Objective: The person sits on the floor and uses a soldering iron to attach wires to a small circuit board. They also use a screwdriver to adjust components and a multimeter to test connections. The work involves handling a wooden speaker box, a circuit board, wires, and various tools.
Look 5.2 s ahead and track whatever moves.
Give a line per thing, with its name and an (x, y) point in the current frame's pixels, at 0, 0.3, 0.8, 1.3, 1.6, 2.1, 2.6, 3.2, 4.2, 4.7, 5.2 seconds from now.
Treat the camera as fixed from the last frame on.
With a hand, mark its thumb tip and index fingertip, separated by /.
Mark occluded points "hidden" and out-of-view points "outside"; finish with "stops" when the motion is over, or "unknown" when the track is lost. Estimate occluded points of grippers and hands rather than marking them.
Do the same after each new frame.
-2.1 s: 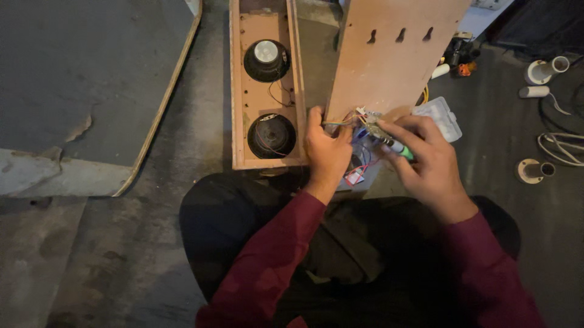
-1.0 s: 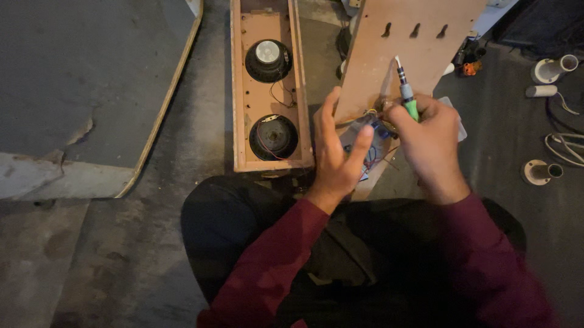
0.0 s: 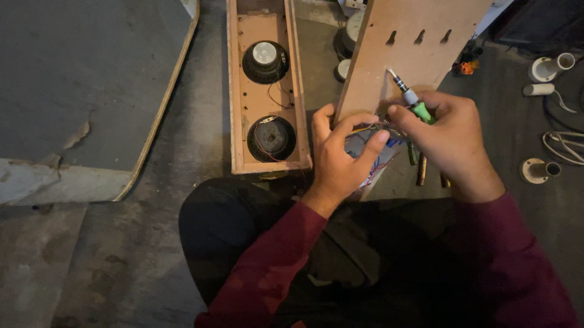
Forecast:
green-handled screwdriver: (414, 101) (411, 107) (413, 106) (420, 127) (416, 130) (415, 127) (413, 128) (413, 143) (401, 107) (402, 109) (398, 116)
wooden back panel with keyhole slots: (401, 80) (400, 79) (402, 80) (395, 79) (395, 80) (392, 78) (388, 77) stops
small green circuit board with wires: (388, 128) (390, 132) (390, 135) (385, 134) (380, 137) (382, 125) (381, 124) (375, 124) (373, 129) (373, 124) (375, 121)
left hand: (383, 138)/(370, 119) (379, 137)/(368, 119) (377, 139)/(370, 121) (373, 139)/(364, 116) (366, 141)/(364, 118) (364, 134)/(360, 117) (369, 129)/(348, 113) (372, 132)/(360, 107) (369, 136)/(366, 117) (369, 133)/(364, 114) (369, 132)/(363, 112)
right hand: (394, 113)/(395, 106) (399, 118)/(394, 112) (400, 114)/(392, 110) (408, 131)/(403, 141) (396, 136)/(397, 136) (393, 131)/(400, 127) (392, 133)/(397, 127) (393, 138)/(406, 127) (388, 111)/(396, 114) (388, 112)/(389, 106) (382, 123)/(388, 109)

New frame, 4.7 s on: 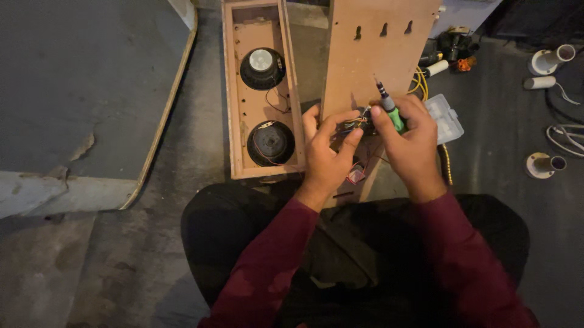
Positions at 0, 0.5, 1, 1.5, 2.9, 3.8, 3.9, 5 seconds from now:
green-handled screwdriver: (390, 108) (386, 115) (385, 116) (390, 116) (385, 117) (382, 118) (383, 116) (387, 108)
right hand: (376, 111)/(378, 105) (372, 122)/(377, 108) (366, 124)/(377, 113) (375, 120)/(385, 107) (368, 127)/(375, 112) (368, 125)/(373, 112) (370, 122)/(375, 114) (377, 113)/(376, 112)

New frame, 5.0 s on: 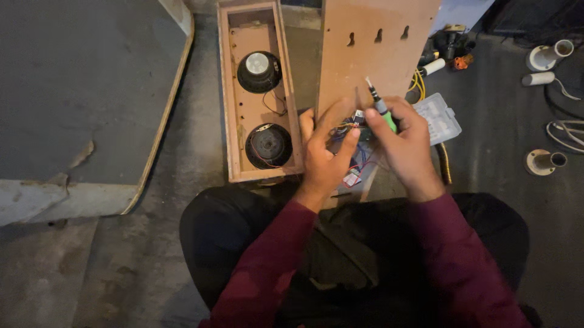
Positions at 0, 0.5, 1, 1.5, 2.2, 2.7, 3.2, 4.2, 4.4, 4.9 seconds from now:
green-handled screwdriver: (381, 108) hidden hidden hidden hidden hidden (401, 128) stops
wooden back panel with keyhole slots: (367, 87) (343, 96) (342, 94) (365, 99) (364, 111) (361, 117) stops
small green circuit board with wires: (360, 126) (346, 114) (345, 99) (362, 105) (362, 96) stops
small white transformer with red wires: (351, 178) (343, 164) (343, 147) (350, 150) (354, 139) (351, 136) (353, 135) (349, 138) (350, 136) (346, 134)
left hand: (356, 132)/(344, 103) (342, 117)/(317, 88) (342, 103)/(319, 74) (354, 106)/(335, 76) (348, 126)/(346, 100) (354, 147)/(348, 116) (344, 122)/(342, 112) (340, 143)/(341, 126) (342, 144)/(341, 127) (353, 141)/(343, 123)
right hand: (372, 113)/(371, 111) (396, 133)/(398, 137) (394, 128)/(405, 121) (382, 124)/(378, 121) (384, 124)/(379, 119) (369, 138)/(372, 129) (389, 126)/(386, 121) (348, 149)/(363, 132) (349, 149)/(361, 133) (355, 153)/(357, 140)

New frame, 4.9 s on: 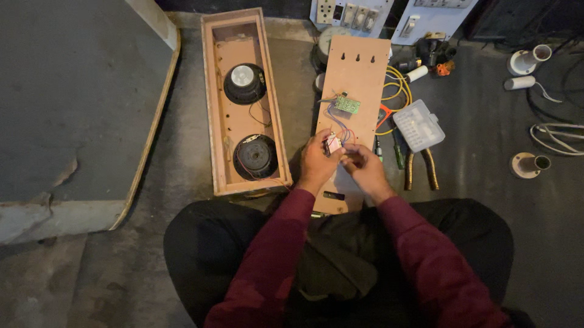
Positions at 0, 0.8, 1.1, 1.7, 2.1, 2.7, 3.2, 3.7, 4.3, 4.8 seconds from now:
small white transformer with red wires: (333, 143) (347, 135) (348, 134) (350, 134) (349, 137) (346, 134) (347, 136) (348, 140) (348, 142) (346, 131)
left hand: (341, 150)/(330, 131) (345, 144)/(335, 132) (344, 143)/(337, 128) (343, 144)/(344, 125) (340, 145)/(342, 128) (338, 142)/(338, 127) (341, 145)/(338, 128) (344, 142)/(345, 133) (339, 140)/(342, 132) (330, 115)/(329, 102)
right hand: (343, 162)/(345, 148) (356, 146)/(365, 142) (356, 145)/(364, 143) (361, 143)/(366, 130) (359, 142)/(363, 134) (358, 145)/(363, 134) (358, 144)/(361, 133) (350, 147)/(351, 134) (370, 135)/(366, 125) (364, 108)/(367, 103)

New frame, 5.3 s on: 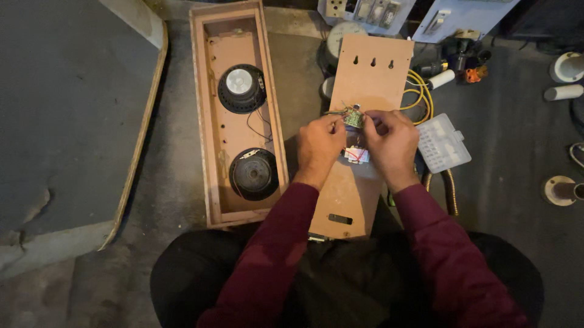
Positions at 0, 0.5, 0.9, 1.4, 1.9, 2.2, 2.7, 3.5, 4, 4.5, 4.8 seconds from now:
left hand: (341, 120)/(339, 117) (344, 118)/(339, 118) (342, 119)/(339, 117) (347, 119)/(345, 116) (343, 119)/(339, 116) (339, 117)/(335, 115) (342, 115)/(344, 107) (349, 116)/(350, 108) (352, 119)/(352, 110) (351, 117)/(349, 112) (353, 118)/(351, 115)
right hand: (367, 117)/(370, 113) (365, 122)/(367, 118) (364, 121)/(367, 116) (362, 123)/(365, 119) (362, 121)/(367, 120) (360, 118)/(364, 120) (355, 113)/(359, 110) (359, 115)/(361, 106) (360, 117)/(359, 108) (363, 118)/(361, 106) (365, 117)/(365, 114)

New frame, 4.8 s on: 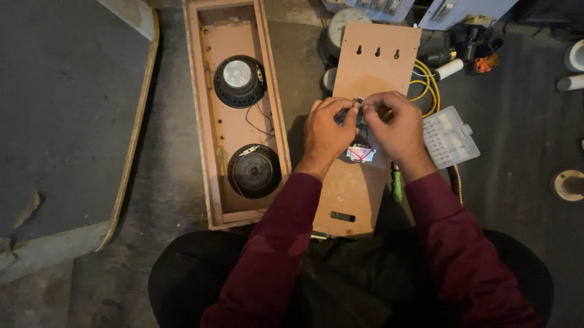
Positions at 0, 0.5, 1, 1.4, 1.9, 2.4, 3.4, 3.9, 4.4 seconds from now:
right hand: (368, 108)/(369, 104) (363, 114)/(371, 111) (431, 87)/(438, 86) (378, 101)/(380, 100) (366, 116)/(364, 104) (371, 114)/(363, 104) (368, 112)/(364, 103) (364, 114)/(361, 98) (366, 108)/(361, 104)

